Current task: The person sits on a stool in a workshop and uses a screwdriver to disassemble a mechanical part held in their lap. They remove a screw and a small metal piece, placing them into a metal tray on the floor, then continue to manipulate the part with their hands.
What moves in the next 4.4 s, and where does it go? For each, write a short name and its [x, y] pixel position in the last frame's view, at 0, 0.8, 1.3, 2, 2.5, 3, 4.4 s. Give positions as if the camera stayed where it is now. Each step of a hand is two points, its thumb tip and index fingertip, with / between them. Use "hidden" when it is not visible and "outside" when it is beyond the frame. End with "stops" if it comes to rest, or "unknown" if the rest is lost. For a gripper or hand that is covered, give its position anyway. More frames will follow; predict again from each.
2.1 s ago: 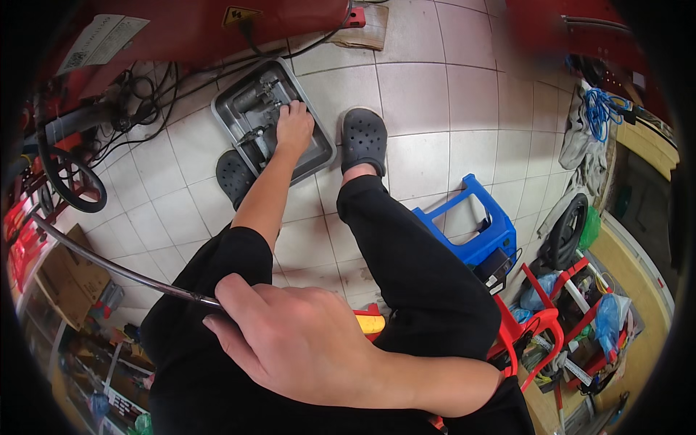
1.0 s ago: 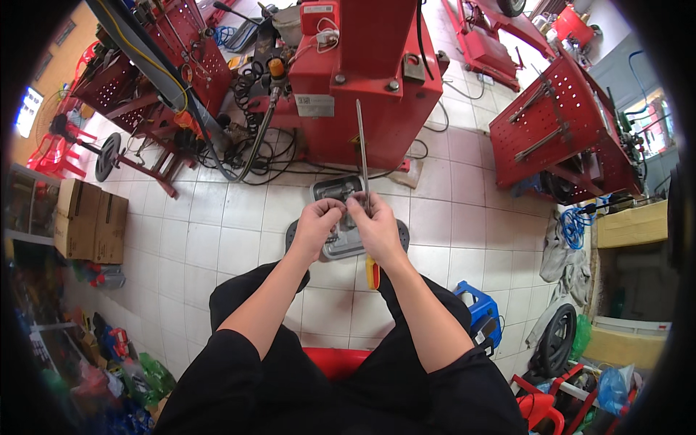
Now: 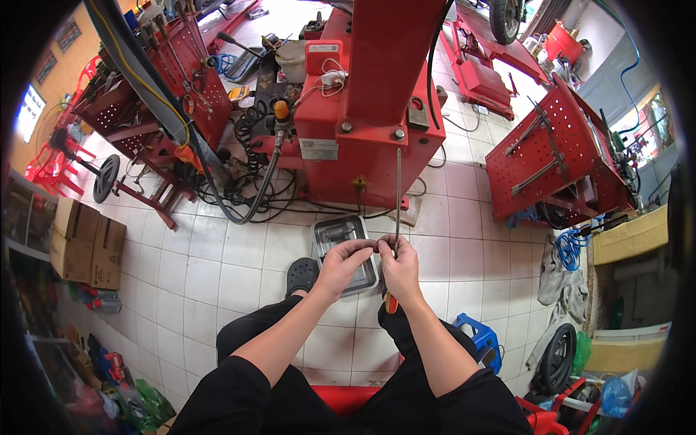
long screwdriver with yellow and red handle: [397, 232] [394, 233] [385, 233] [393, 237] [391, 239] [393, 235] [360, 238]
small dark metal part: [377, 246] [374, 248] [374, 250] [375, 255] [371, 253] [371, 251] [359, 243]
left hand: [370, 250]/[377, 243] [367, 250]/[373, 244] [370, 254]/[376, 248] [365, 248]/[358, 249] [367, 255]/[371, 249] [367, 252]/[370, 248] [355, 242]/[358, 231]
right hand: [382, 242]/[382, 243] [379, 246]/[378, 244] [381, 248]/[380, 246] [380, 246]/[377, 249] [374, 252]/[375, 250] [375, 255]/[375, 252] [366, 254]/[366, 259]

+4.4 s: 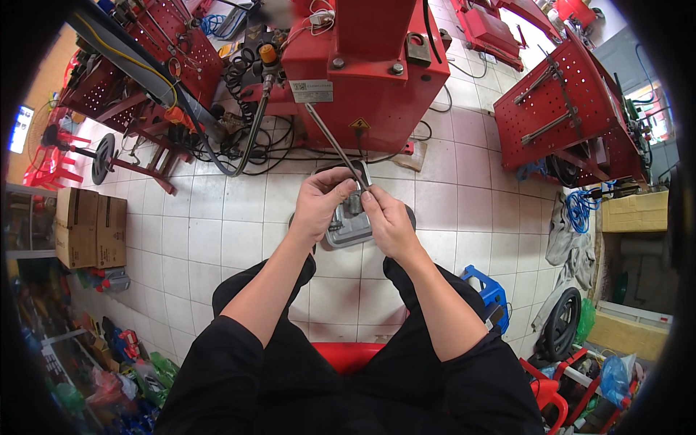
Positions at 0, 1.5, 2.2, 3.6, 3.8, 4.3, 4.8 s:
long screwdriver with yellow and red handle: [358, 179] [376, 182] [407, 177] hidden [415, 195] stops
small dark metal part: [357, 185] [298, 142] [332, 162] [386, 218] [390, 221] [394, 230] [396, 234]
left hand: [352, 183]/[355, 171] [294, 148]/[296, 133] [326, 157]/[334, 155] [386, 220]/[385, 219] [387, 223]/[387, 220] [392, 232]/[394, 233] [395, 234]/[397, 238]
right hand: [365, 196]/[365, 202] [381, 184]/[390, 201] [394, 173]/[382, 190] unknown

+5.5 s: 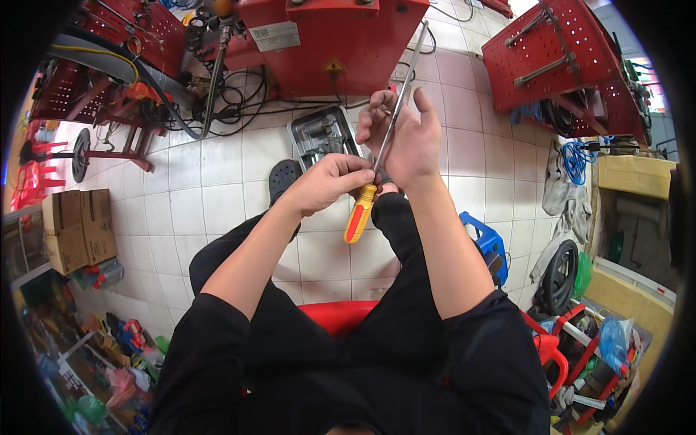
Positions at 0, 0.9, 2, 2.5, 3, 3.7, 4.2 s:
long screwdriver with yellow and red handle: [388, 135] [295, 69] [313, 88] [308, 87] [306, 87] [308, 81] [308, 80]
left hand: [372, 177]/[379, 182] [310, 115]/[320, 116] [320, 120]/[323, 121] [321, 121]/[326, 123] [321, 124]/[332, 124] [324, 122]/[331, 120] [323, 120]/[328, 119]
right hand: [420, 89]/[380, 105] [309, 177]/[325, 154] [326, 156]/[331, 145] [322, 162]/[324, 149] [321, 168]/[323, 165] [328, 155]/[330, 149] [329, 149]/[334, 146]

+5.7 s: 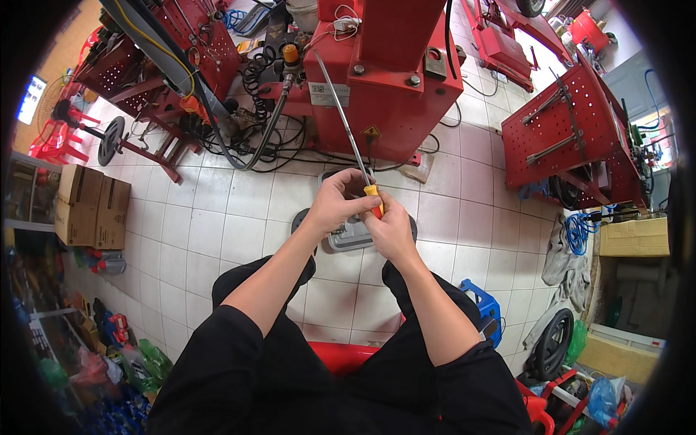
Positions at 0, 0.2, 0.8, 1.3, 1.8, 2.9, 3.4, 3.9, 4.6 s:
long screwdriver with yellow and red handle: [352, 141] [356, 140] [343, 137] [332, 144] [327, 152] [321, 154] [325, 149] [334, 147] [338, 150]
left hand: [377, 201]/[373, 184] [372, 193]/[374, 180] [353, 177]/[359, 176] [334, 159]/[338, 158] [309, 146]/[312, 145] [299, 142]/[302, 143] [315, 147]/[316, 149] [329, 155]/[331, 155] [328, 156]/[340, 153]
right hand: [364, 208]/[366, 196] [366, 207]/[370, 196] [360, 208]/[360, 204] [360, 205]/[370, 199] [363, 204]/[373, 194] [360, 207]/[368, 194] [360, 206]/[370, 194] [355, 208]/[359, 203] [357, 204]/[350, 207]

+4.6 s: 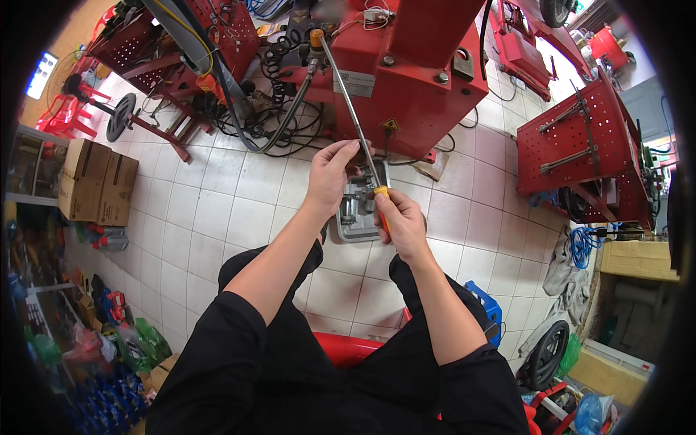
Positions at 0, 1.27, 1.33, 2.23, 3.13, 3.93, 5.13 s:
right hand: [378, 196]/[369, 199] [377, 197]/[371, 200] [377, 197]/[371, 200] [374, 198]/[369, 198] [368, 203]/[366, 199] stops

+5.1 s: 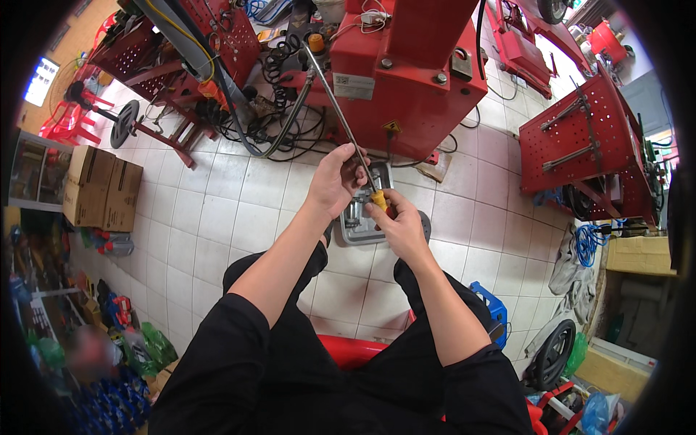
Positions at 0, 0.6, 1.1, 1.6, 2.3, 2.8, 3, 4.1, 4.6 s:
long screwdriver with yellow and red handle: [353, 141] [373, 137] [393, 144] [403, 148] [416, 138] [432, 126] [427, 128] [420, 120] [361, 144]
left hand: [345, 145]/[359, 153] [347, 146]/[354, 145] [338, 144]/[351, 148] [339, 145]/[350, 152] [339, 146]/[350, 151] [341, 148]/[352, 154] [341, 149]/[353, 154] [340, 48]/[348, 53] [366, 192]/[379, 194]
right hand: [369, 208]/[372, 200] [380, 197]/[378, 195] [389, 190]/[388, 193] [400, 185]/[397, 189] [425, 188]/[435, 175] [453, 177]/[461, 167] [446, 177]/[454, 164] [427, 177]/[432, 164] [375, 205]/[375, 196]

